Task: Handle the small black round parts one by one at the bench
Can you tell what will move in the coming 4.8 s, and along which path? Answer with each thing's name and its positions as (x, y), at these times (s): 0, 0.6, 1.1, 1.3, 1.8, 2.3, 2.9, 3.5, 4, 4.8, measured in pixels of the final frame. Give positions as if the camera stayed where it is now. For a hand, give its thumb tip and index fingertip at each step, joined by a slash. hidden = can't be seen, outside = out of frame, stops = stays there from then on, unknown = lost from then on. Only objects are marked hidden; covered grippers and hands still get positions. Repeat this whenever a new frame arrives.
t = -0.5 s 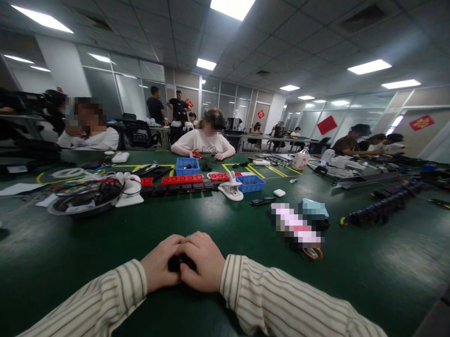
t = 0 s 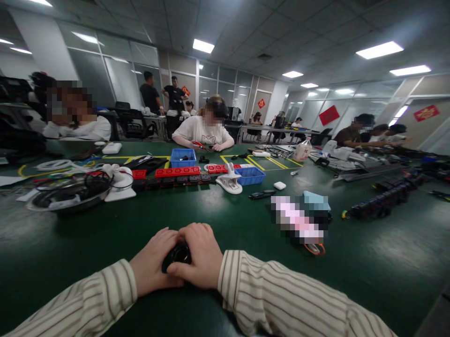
left hand: (184, 277)/(185, 246) (178, 269)/(186, 247) (180, 268)/(180, 250) (178, 266)/(183, 249) (181, 265)/(184, 244) (184, 276)/(184, 241) (178, 265)/(183, 251) (181, 267)/(184, 249) (182, 264)/(185, 247) (183, 264)/(183, 252)
right hand: (162, 267)/(178, 242) (175, 265)/(167, 250) (169, 264)/(180, 245) (180, 262)/(172, 247) (170, 264)/(180, 242) (178, 263)/(177, 232) (174, 266)/(180, 244) (174, 252)/(183, 242) (179, 262)/(169, 251) (167, 265)/(181, 239)

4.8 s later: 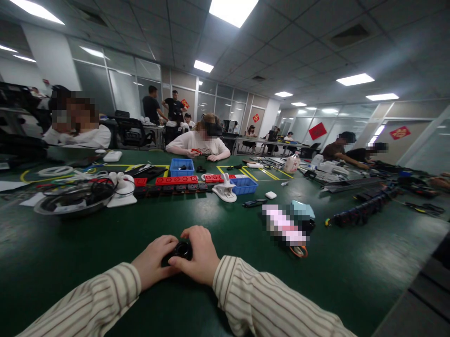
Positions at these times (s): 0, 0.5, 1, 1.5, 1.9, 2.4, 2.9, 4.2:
black round threaded body: (176, 254) (177, 256) (178, 258) (175, 258) (171, 265) (178, 259) (174, 269) (179, 262)
black round ring cap: (183, 248) (182, 251) (184, 250) (181, 255) (175, 261) (182, 254) (180, 267) (183, 257)
left hand: (182, 264)/(181, 254) (178, 265)/(181, 250) (179, 277)/(184, 240) (176, 267)/(183, 250) (177, 281)/(187, 242) (181, 271)/(182, 252) (179, 279)/(187, 251) (183, 284)/(185, 251)
right hand: (169, 262)/(181, 240) (172, 261)/(177, 245) (181, 251)/(177, 231) (175, 263)/(172, 250) (177, 271)/(172, 271) (171, 264)/(177, 249) (169, 278)/(166, 262) (165, 272)/(179, 250)

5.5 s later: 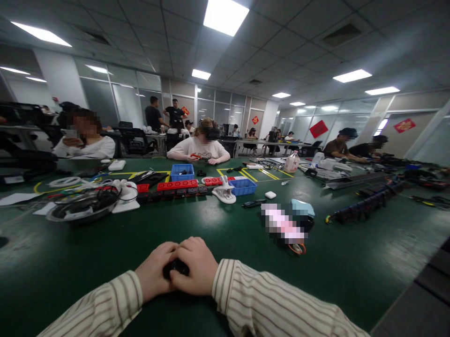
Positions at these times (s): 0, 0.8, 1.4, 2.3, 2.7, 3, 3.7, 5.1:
black round threaded body: (174, 269) (176, 266) (170, 271) (176, 257) (177, 247) (178, 246) (349, 250) (316, 222)
black round ring cap: (180, 266) (180, 263) (174, 269) (202, 228) (209, 229) (210, 230) (210, 230) (205, 254)
left hand: (176, 279)/(185, 264) (182, 282)/(184, 256) (176, 279)/(184, 255) (182, 265)/(178, 253) (179, 254)/(175, 232) (167, 238)/(167, 224) (174, 248)/(173, 235) (177, 254)/(176, 239)
right hand: (170, 276)/(172, 262) (163, 279)/(177, 256) (169, 280)/(166, 261) (193, 237)/(197, 226) (207, 230)/(211, 218) (177, 251)/(176, 234) (339, 250)/(344, 239) (212, 262)/(202, 255)

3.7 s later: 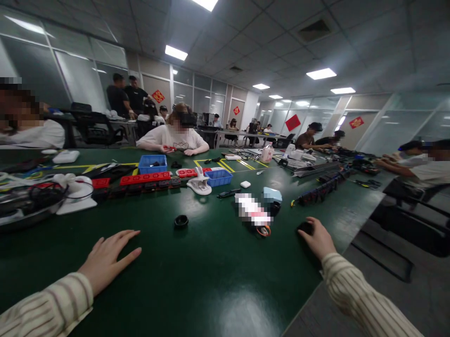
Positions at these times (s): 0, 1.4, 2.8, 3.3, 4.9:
black round threaded body: (306, 228) (283, 207) stops
black round ring cap: (181, 223) (175, 248) hidden (296, 200) hidden
left hand: (138, 246)/(139, 232) (143, 251)/(143, 236) (131, 256)/(138, 239) (131, 258)/(137, 240) unknown
right hand: (298, 229)/(303, 219) (181, 255)/(171, 249) unknown

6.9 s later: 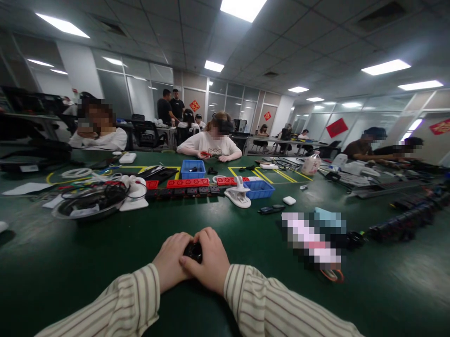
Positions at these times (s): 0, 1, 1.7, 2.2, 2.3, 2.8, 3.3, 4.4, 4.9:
black round part with cap: (193, 252) (185, 262) (184, 265) (193, 257) (193, 258) (192, 262) (192, 257) (190, 264) (193, 261)
left hand: (195, 264)/(194, 250) (190, 271)/(197, 251) (192, 270)/(197, 257) (197, 273)/(195, 255) (194, 272)/(196, 254) (195, 273)/(198, 249) (191, 271)/(196, 256) (191, 274)/(199, 259) (197, 283)/(201, 248)
right hand: (182, 261)/(193, 247) (191, 269)/(185, 275) (193, 273)/(187, 276) (186, 260)/(194, 248) (187, 261)/(191, 251) (187, 268)/(186, 253) (185, 262)/(196, 251) (188, 270)/(186, 264) (185, 266)/(191, 246)

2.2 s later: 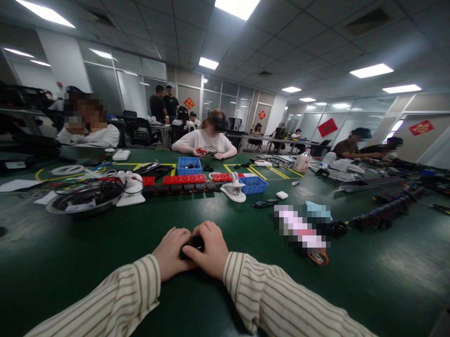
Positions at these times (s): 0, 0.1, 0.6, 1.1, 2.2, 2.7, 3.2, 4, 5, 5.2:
black round part with cap: (192, 246) (192, 247) (191, 250) (191, 246) (190, 253) (192, 249) (192, 250) (190, 256) (190, 255) (188, 259)
left hand: (196, 262)/(194, 245) (193, 261)/(194, 245) (194, 261)/(196, 239) (191, 259)/(194, 246) (190, 262)/(198, 249) (196, 270)/(199, 238) (197, 261)/(197, 246) (191, 266)/(196, 249) (190, 265)/(195, 251) (190, 267)/(195, 254)
right hand: (185, 248)/(193, 238) (186, 250)/(190, 240) (187, 254)/(186, 241) (184, 250)/(194, 240) (188, 257)/(186, 252) (185, 253)/(190, 235) (185, 253)/(190, 237) (191, 259)/(184, 251) (188, 261)/(188, 248) (193, 265)/(184, 261)

